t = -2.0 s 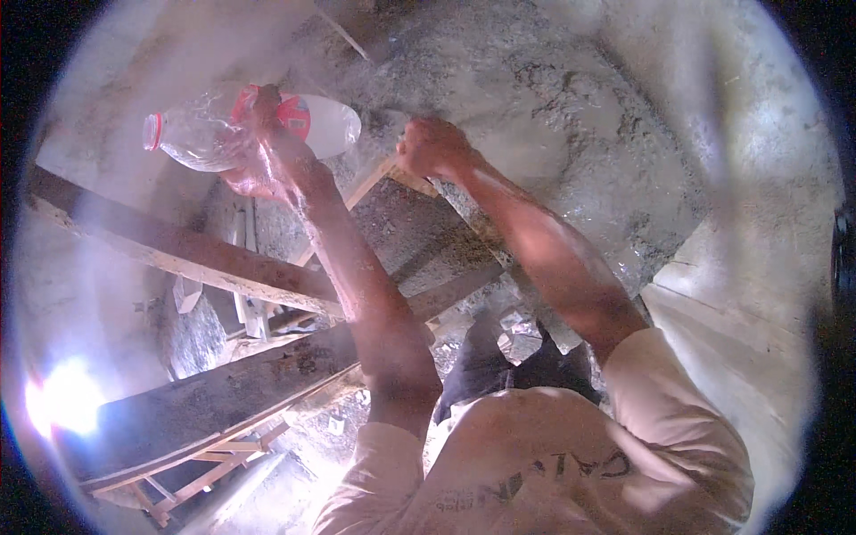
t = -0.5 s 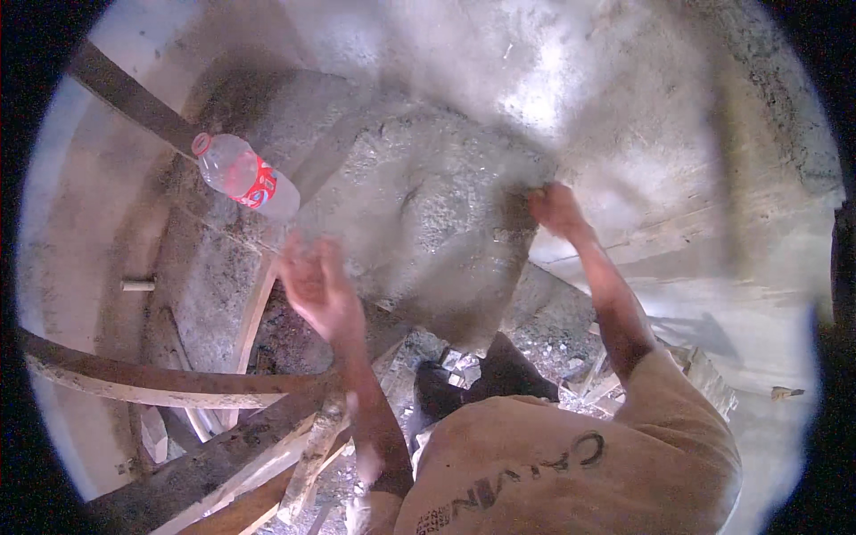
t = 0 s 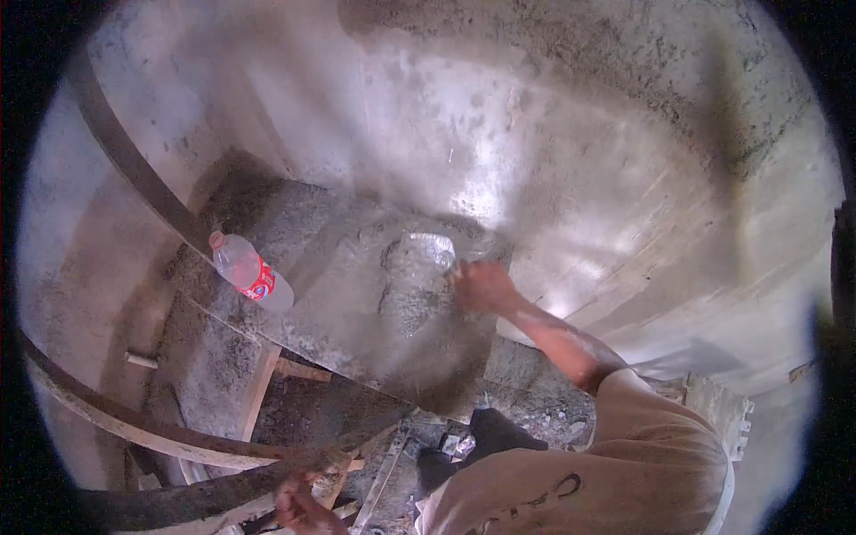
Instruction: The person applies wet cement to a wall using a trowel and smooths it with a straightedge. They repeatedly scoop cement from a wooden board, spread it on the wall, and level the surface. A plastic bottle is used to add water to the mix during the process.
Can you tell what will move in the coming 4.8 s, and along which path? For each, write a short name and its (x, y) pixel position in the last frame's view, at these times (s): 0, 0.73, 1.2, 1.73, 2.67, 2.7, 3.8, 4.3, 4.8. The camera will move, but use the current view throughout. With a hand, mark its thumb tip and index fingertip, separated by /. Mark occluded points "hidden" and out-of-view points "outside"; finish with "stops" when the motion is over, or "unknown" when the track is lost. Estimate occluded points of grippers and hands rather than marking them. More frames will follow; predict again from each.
metal trowel with wooden handle: (439, 255) (439, 341) (463, 338) (445, 283) (520, 224) (521, 261) hidden (502, 408) (468, 329)
left hand: (289, 479)/(296, 477) (301, 474)/(291, 479) (270, 486)/(261, 489) (273, 486)/(272, 491) (277, 477)/(277, 484) (278, 474)/(277, 482) (287, 460)/(285, 467) (276, 466)/(284, 466) (274, 478)/(278, 483)
right hand: (458, 289)/(467, 282) (446, 338)/(461, 345) (474, 344)/(495, 345) (465, 281)/(479, 278) (554, 228)/(554, 223) (544, 267)/(548, 259) (424, 141)/(414, 134) (454, 418)/(456, 413) (499, 327)/(503, 314)

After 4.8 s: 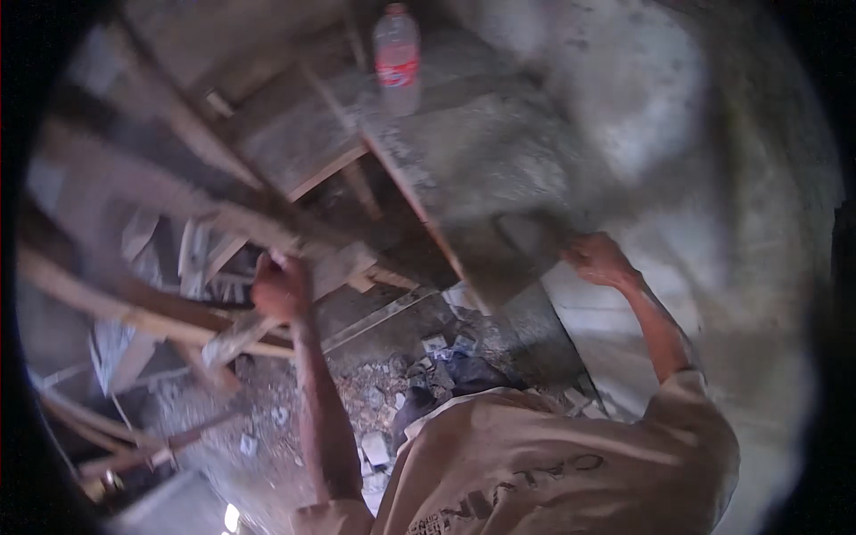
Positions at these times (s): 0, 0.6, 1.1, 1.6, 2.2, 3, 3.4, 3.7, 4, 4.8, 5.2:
metal trowel with wooden handle: (540, 241) (563, 119) (689, 2) (559, 243) (550, 137) (744, 201) (570, 176) (582, 150) (643, 162) (541, 250) (523, 160)
left hand: (279, 248)/(277, 259) (278, 242)/(277, 260) (277, 241)/(280, 262) (283, 240)/(283, 260) (278, 240)/(276, 255) (287, 240)/(283, 255) (281, 245)/(276, 256) (284, 241)/(279, 253) (294, 242)/(281, 244) (285, 266)/(275, 258) (295, 265)/(286, 262)
right hand: (567, 257)/(574, 251) (587, 135)/(602, 143) (734, 36)/(714, 41) (582, 259)/(584, 259) (576, 157)/(590, 159) (745, 231)/(742, 219) (581, 189)/(589, 190) (599, 176)/(607, 172) (683, 199)/(684, 196) (568, 260)/(573, 257) (542, 156)/(552, 162)

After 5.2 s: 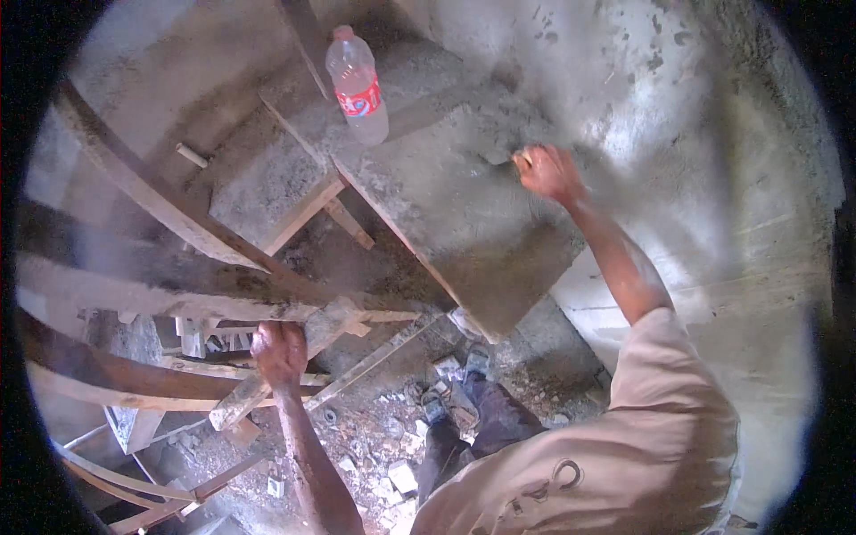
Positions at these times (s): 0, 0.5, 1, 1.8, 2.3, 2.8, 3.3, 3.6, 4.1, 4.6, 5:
metal trowel with wooden handle: (502, 166) (571, 96) (780, 75) (476, 142) hidden (633, 98) (508, 137) (484, 65) hidden (487, 226) (474, 148)
left hand: (285, 322)/(276, 321) (284, 298)/(279, 303) (283, 315)/(272, 322) (286, 335)/(267, 329) (288, 312)/(277, 313) (300, 307)/(287, 305) (291, 327)/(272, 322) (296, 316)/(278, 313) (297, 311)/(282, 312) (293, 323)/(277, 325) (291, 327)/(273, 325)
right hand: (520, 158)/(533, 162) (647, 129)/(661, 135) (802, 107)/(788, 109) (497, 138)/(512, 136) unknown

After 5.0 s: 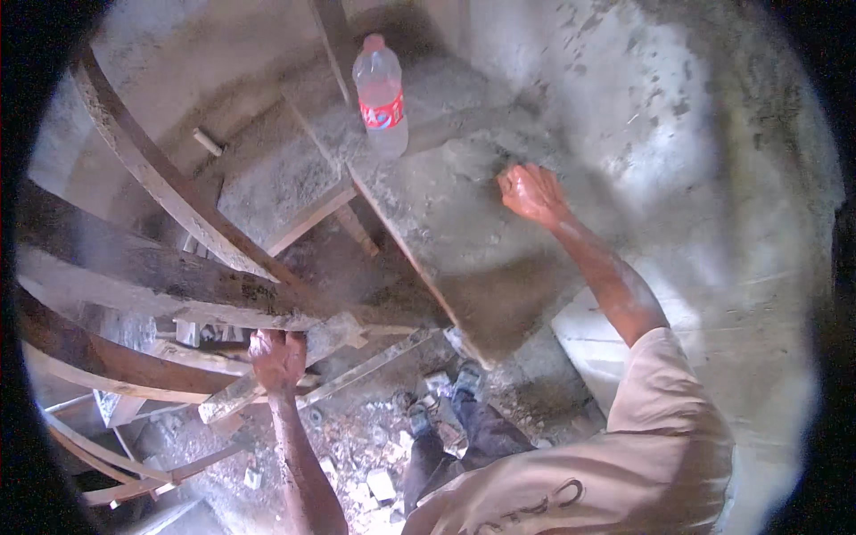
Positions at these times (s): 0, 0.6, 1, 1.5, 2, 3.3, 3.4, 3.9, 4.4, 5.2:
metal trowel with wooden handle: (492, 174) outside hidden (500, 192) (517, 144) (639, 51) (587, 17) (644, 27) (783, 190) hidden
left hand: (290, 331)/(272, 327) (291, 308)/(278, 312) (284, 315)/(268, 315) (281, 333)/(265, 331) (292, 316)/(275, 314) (288, 305)/(278, 307) (280, 312)/(268, 311) (284, 320)/(270, 312) (284, 296)/(274, 294) (298, 296)/(282, 301)

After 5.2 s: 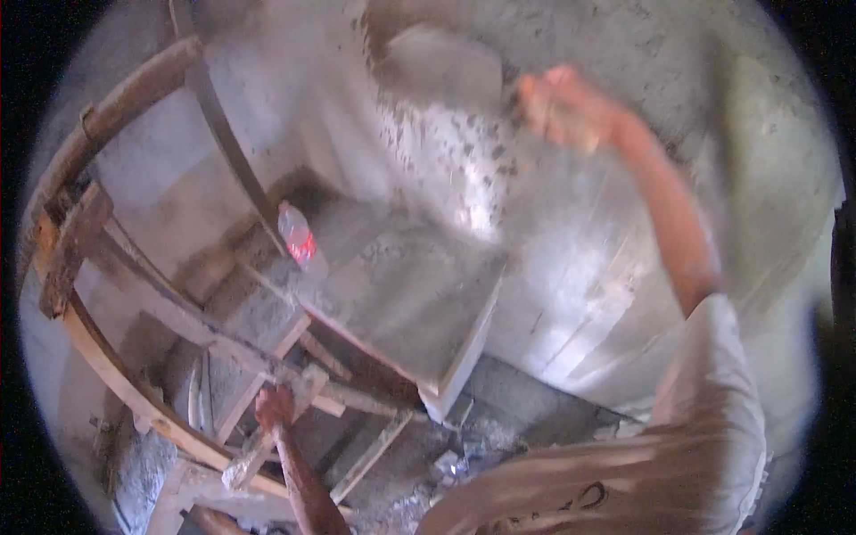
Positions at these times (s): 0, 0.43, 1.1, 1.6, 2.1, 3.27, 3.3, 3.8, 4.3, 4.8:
metal trowel with wooden handle: (481, 78) (520, 281) (367, 308) (416, 250) (439, 246) (425, 271) (425, 269) (422, 278) (392, 282) (406, 298)
left hand: (287, 389)/(277, 397) (283, 395)/(276, 400) (287, 409)/(275, 407) (283, 420)/(271, 416) (276, 411)/(263, 408) (265, 412)/(256, 414) (263, 411)/(255, 414) (274, 408)/(263, 409) (278, 410)/(266, 411) (282, 408)/(268, 407)
right hand: (528, 95)/(517, 105) (536, 281)/(543, 279) (384, 304)/(387, 302) (432, 248)/(444, 248) (452, 253)/(456, 248) (444, 274)/(453, 270) (436, 275)/(444, 270) (435, 292)/(444, 288) (407, 289)/(419, 291) (418, 294)/(426, 289)

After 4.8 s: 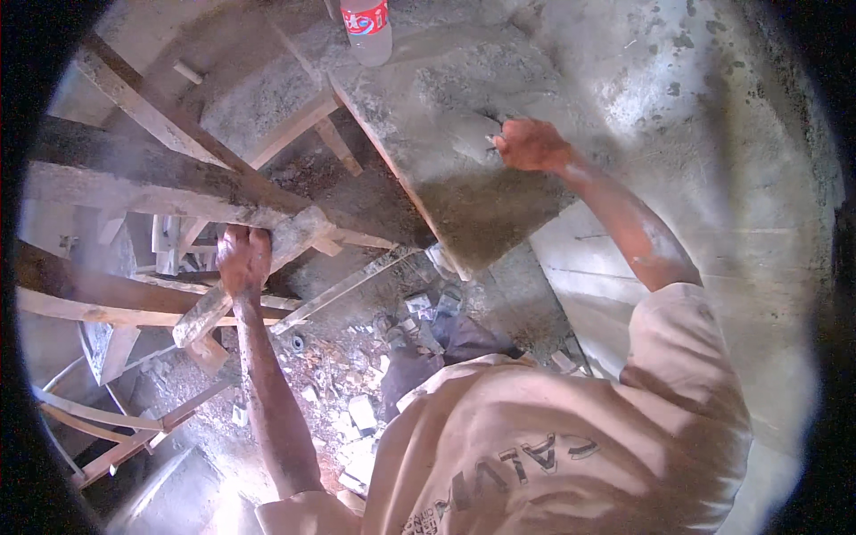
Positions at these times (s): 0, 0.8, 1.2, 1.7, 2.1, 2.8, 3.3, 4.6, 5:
metal trowel with wooden handle: (481, 138) (438, 120) (493, 202) (533, 116) (683, 154) hidden (532, 178) hidden (511, 197)
left hand: (259, 235)/(243, 228) (264, 220)/(251, 219) (261, 236)/(247, 232) (259, 223)/(250, 225) (264, 207)/(252, 213) (255, 217)/(243, 224) (252, 228)/(242, 222) (257, 211)/(245, 211) (249, 229)/(235, 230)
right hand: (501, 144)/(512, 141) (441, 128)/(455, 129) (511, 210)/(531, 214) (556, 141)/(573, 149) (712, 201)/(724, 192) unknown

